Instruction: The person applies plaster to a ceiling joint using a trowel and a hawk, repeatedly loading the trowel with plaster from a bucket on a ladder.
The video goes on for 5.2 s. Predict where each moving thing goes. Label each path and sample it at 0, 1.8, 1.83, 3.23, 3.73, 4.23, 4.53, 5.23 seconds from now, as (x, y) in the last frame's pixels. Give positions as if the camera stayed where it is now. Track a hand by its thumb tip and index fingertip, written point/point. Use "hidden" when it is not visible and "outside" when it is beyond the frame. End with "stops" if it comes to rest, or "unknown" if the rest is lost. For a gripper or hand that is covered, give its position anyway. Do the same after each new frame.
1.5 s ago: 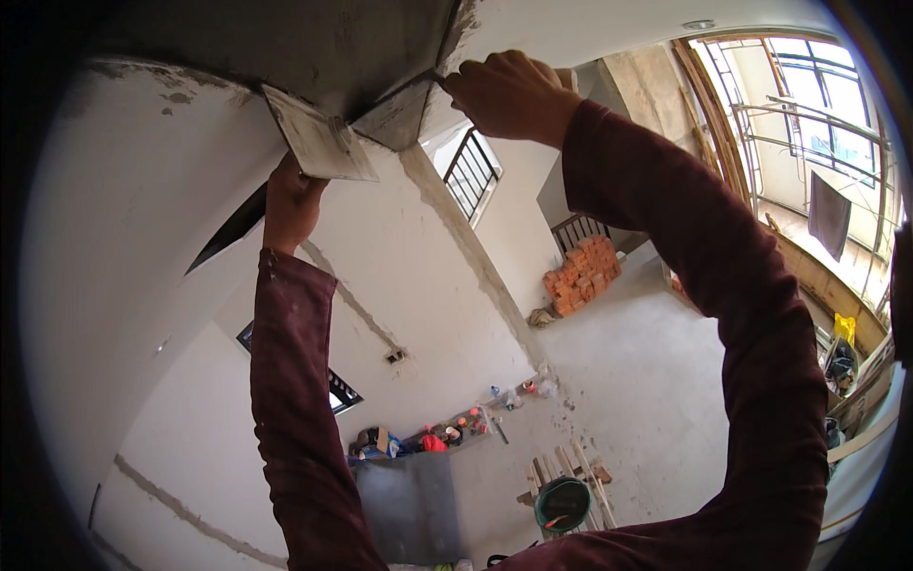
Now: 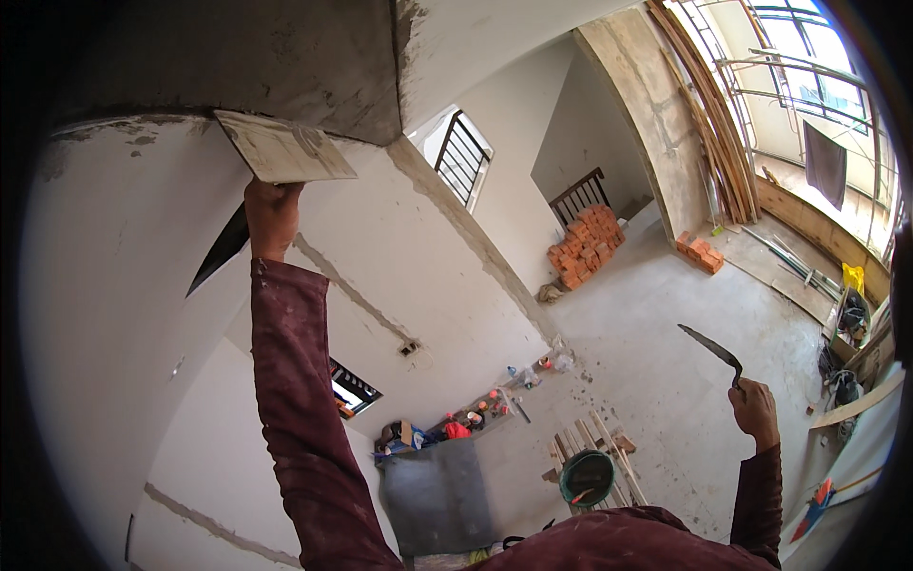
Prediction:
flat rectangular plastering hawk: (284, 148) (475, 458) (481, 464) (579, 567) outside (567, 567) outside outside
pointed trowel with wooden handle: (718, 351) (556, 479) (555, 487) (593, 556) (602, 538) (620, 543) (575, 545) (609, 555)
left hand: (302, 174)/(296, 163) (460, 469)/(474, 456) (463, 475)/(479, 462) (565, 564)/(579, 560) outside/(575, 568) (563, 564)/(575, 560) outside (572, 568)/(579, 568)
right hand: (736, 391)/(743, 399) (599, 503)/(600, 489) (598, 509)/(599, 494) (615, 560)/(618, 554) (617, 550)/(621, 545) (634, 551)/(637, 545) (601, 538)/(592, 557) (628, 563)/(629, 556)

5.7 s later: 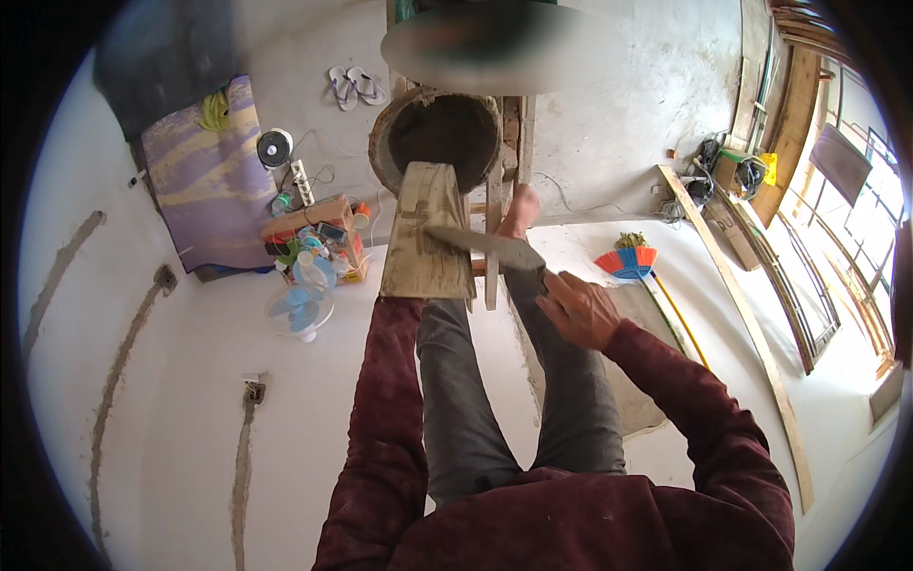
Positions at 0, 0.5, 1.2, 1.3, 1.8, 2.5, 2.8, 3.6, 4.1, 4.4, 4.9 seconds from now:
flat rectangular plastering hawk: (428, 234) (404, 258) hidden hidden hidden (336, 303) (339, 304) hidden hidden hidden hidden
pointed trowel with wooden handle: (499, 248) (461, 143) (471, 119) (469, 119) (441, 139) (445, 148) (458, 157) hidden hidden hidden hidden
left hand: (391, 227)/(398, 213) (397, 281)/(402, 257) unknown
right hand: (546, 303)/(550, 287) (515, 158)/(507, 143) (488, 142)/(483, 128) (488, 141)/(482, 127) (475, 167)/(469, 147) (488, 181)/(479, 160) (502, 188)/(492, 168) unknown

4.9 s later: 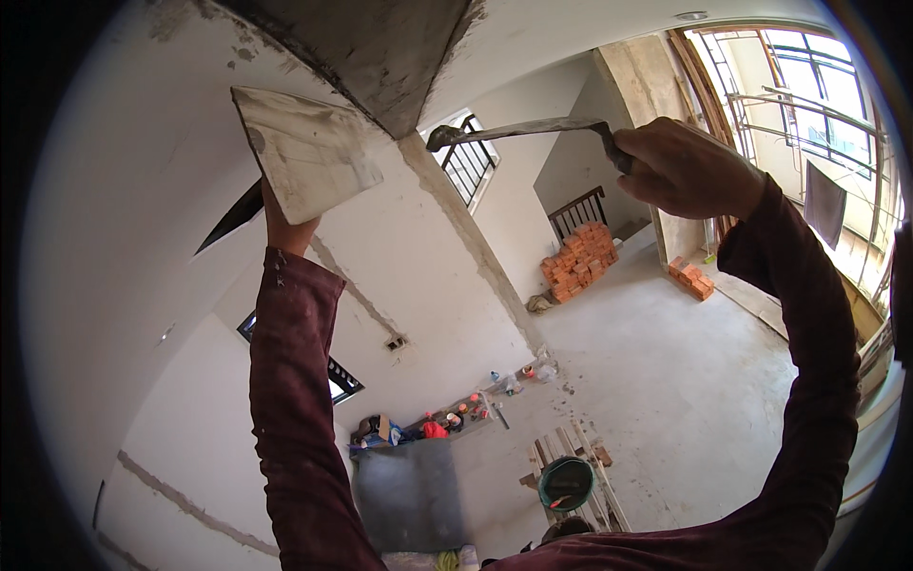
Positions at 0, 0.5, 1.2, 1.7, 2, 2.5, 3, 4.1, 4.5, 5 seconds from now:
flat rectangular plastering hawk: (305, 150) (293, 139) (303, 132) (309, 110) (309, 110) (313, 105) (319, 106) stops
pointed trowel with wooden handle: (535, 127) (519, 120) (492, 97) (476, 74) (445, 57) (430, 49) (416, 28) (377, 52) outside (424, 51)
left hand: (322, 175)/(296, 145) (309, 163)/(294, 133) (316, 146)/(301, 125) (314, 128)/(311, 114) (312, 122)/(311, 115) (310, 120)/(318, 108) (311, 118)/(318, 104) (319, 115)/(324, 100) stops
right hand: (634, 175)/(649, 170) (616, 167)/(632, 155) (593, 129)/(610, 129) (569, 115)/(586, 102) (550, 93)/(565, 82) (540, 82)/(565, 75) (531, 51)/(543, 42) (466, 85)/(479, 73) (637, 48)/(680, 47) (519, 74)/(520, 53)

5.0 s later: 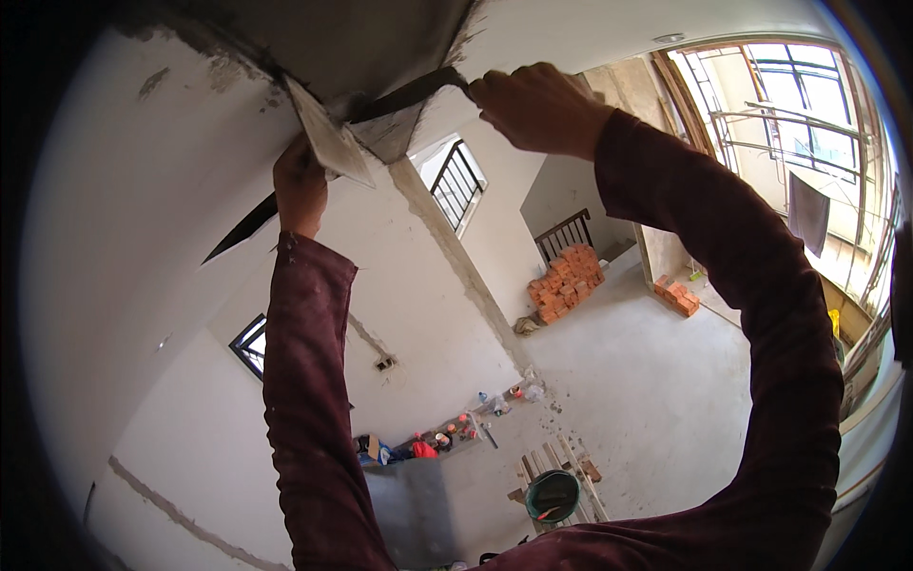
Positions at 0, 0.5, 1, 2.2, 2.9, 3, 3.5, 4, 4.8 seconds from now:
flat rectangular plastering hawk: (327, 137) (335, 138) (326, 139) (314, 150) (316, 142) (315, 143) (325, 141) (318, 141) (345, 122)
pointed trowel with wooden handle: (411, 93) (401, 60) (438, 20) (428, 130) (405, 104) (403, 98) (393, 43) (485, 106) (404, 4)
left hand: (321, 146)/(328, 131) (323, 146)/(333, 138) (320, 148)/(325, 132) (326, 162)/(319, 150) (316, 150)/(315, 138) (315, 151)/(317, 137) (321, 152)/(323, 134) (315, 148)/(318, 133) (340, 134)/(343, 115)
right hand: (490, 112)/(491, 93) (512, 76)/(515, 52) (605, 88)/(601, 63) (474, 172)/(487, 170) (487, 139)/(496, 139) (490, 132)/(500, 137) (528, 74)/(576, 78) (557, 155)/(569, 131) (507, 25)/(540, 22)

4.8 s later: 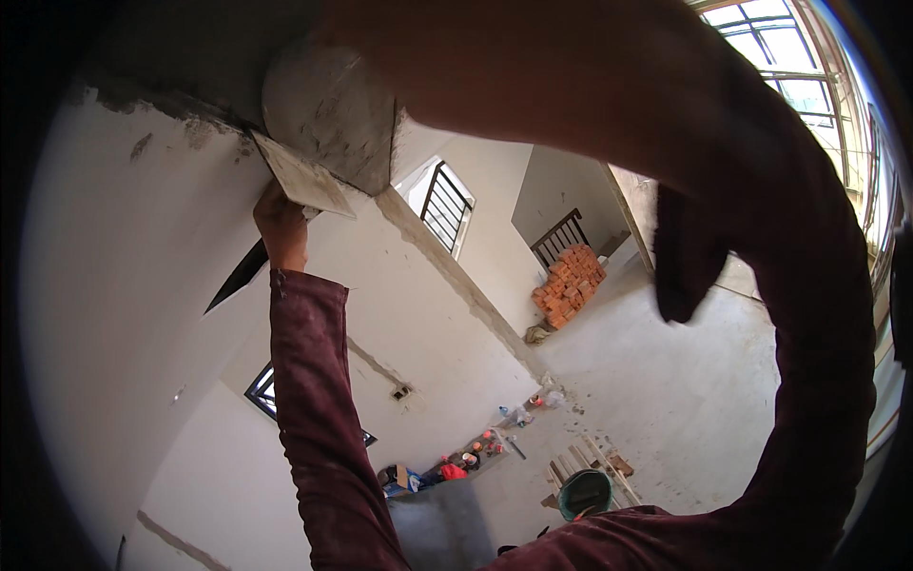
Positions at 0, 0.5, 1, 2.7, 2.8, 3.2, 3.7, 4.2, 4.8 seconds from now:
flat rectangular plastering hawk: (301, 177) (291, 191) (292, 198) (286, 203) (286, 203) (286, 204) (288, 203) (280, 205) (272, 207)
pointed trowel with wooden handle: (307, 69) (394, 148) (340, 117) (347, 146) (336, 142) (363, 158) (373, 171) (339, 165) (384, 165)
left hand: (298, 189)/(298, 171) (288, 200)/(287, 181) (283, 208)/(287, 194) (287, 209)/(286, 191) (287, 209)/(286, 191) (285, 211)/(286, 193) (288, 210)/(287, 192) (286, 211)/(284, 200) (277, 210)/(270, 200)
right hand: (393, 64)/(423, 51) (463, 153)/(477, 145) (427, 118)/(433, 98) (422, 176)/(428, 174) (415, 173)/(423, 172) (425, 187)/(426, 180) (425, 207)/(430, 198) (386, 196)/(390, 191) (436, 186)/(439, 163)

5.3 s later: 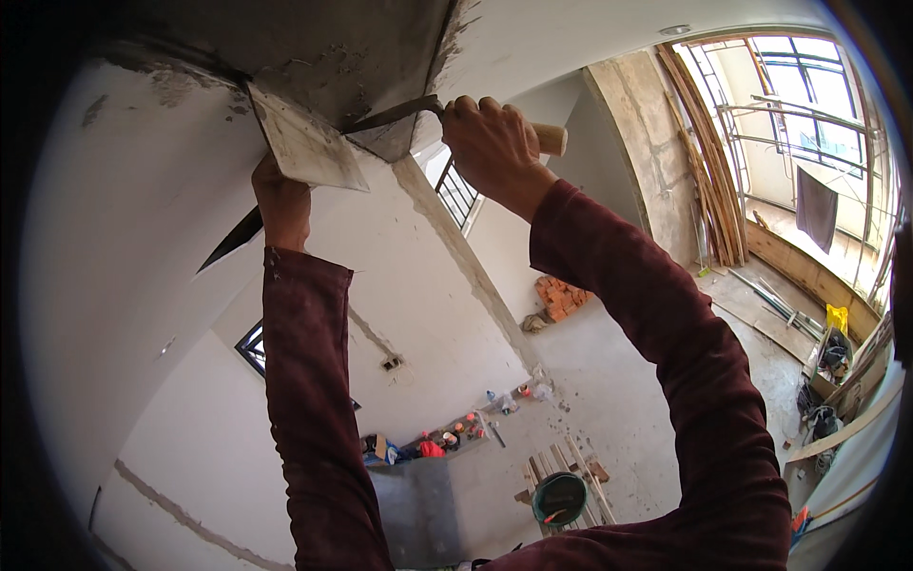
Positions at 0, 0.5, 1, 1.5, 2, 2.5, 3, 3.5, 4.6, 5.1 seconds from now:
flat rectangular plastering hawk: (304, 141) (306, 140) (308, 143) (310, 138) (316, 136) (323, 137) (319, 140) (318, 143) (263, 159) (266, 165)
pointed trowel with wooden handle: (398, 113) (386, 100) (388, 39) (432, 118) (403, 98) (390, 47) (425, 104) (400, 4) (412, 135) (583, 297)
left hand: (307, 149)/(305, 132) (304, 149)/(303, 130) (303, 148)/(303, 128) (305, 146)/(305, 130) (309, 151)/(312, 130) (311, 151)/(316, 133) (309, 146)/(316, 130) (313, 150)/(316, 133) (293, 186)/(284, 164) (266, 179)/(257, 164)
right hand: (458, 135)/(466, 129) (463, 138)/(482, 128) (531, 93)/(549, 78) (490, 133)/(499, 118) (464, 116)/(473, 100) (504, 70)/(516, 56) (504, 115)/(512, 96) (556, 31)/(557, 8) (457, 165)/(465, 163) (604, 332)/(603, 328)

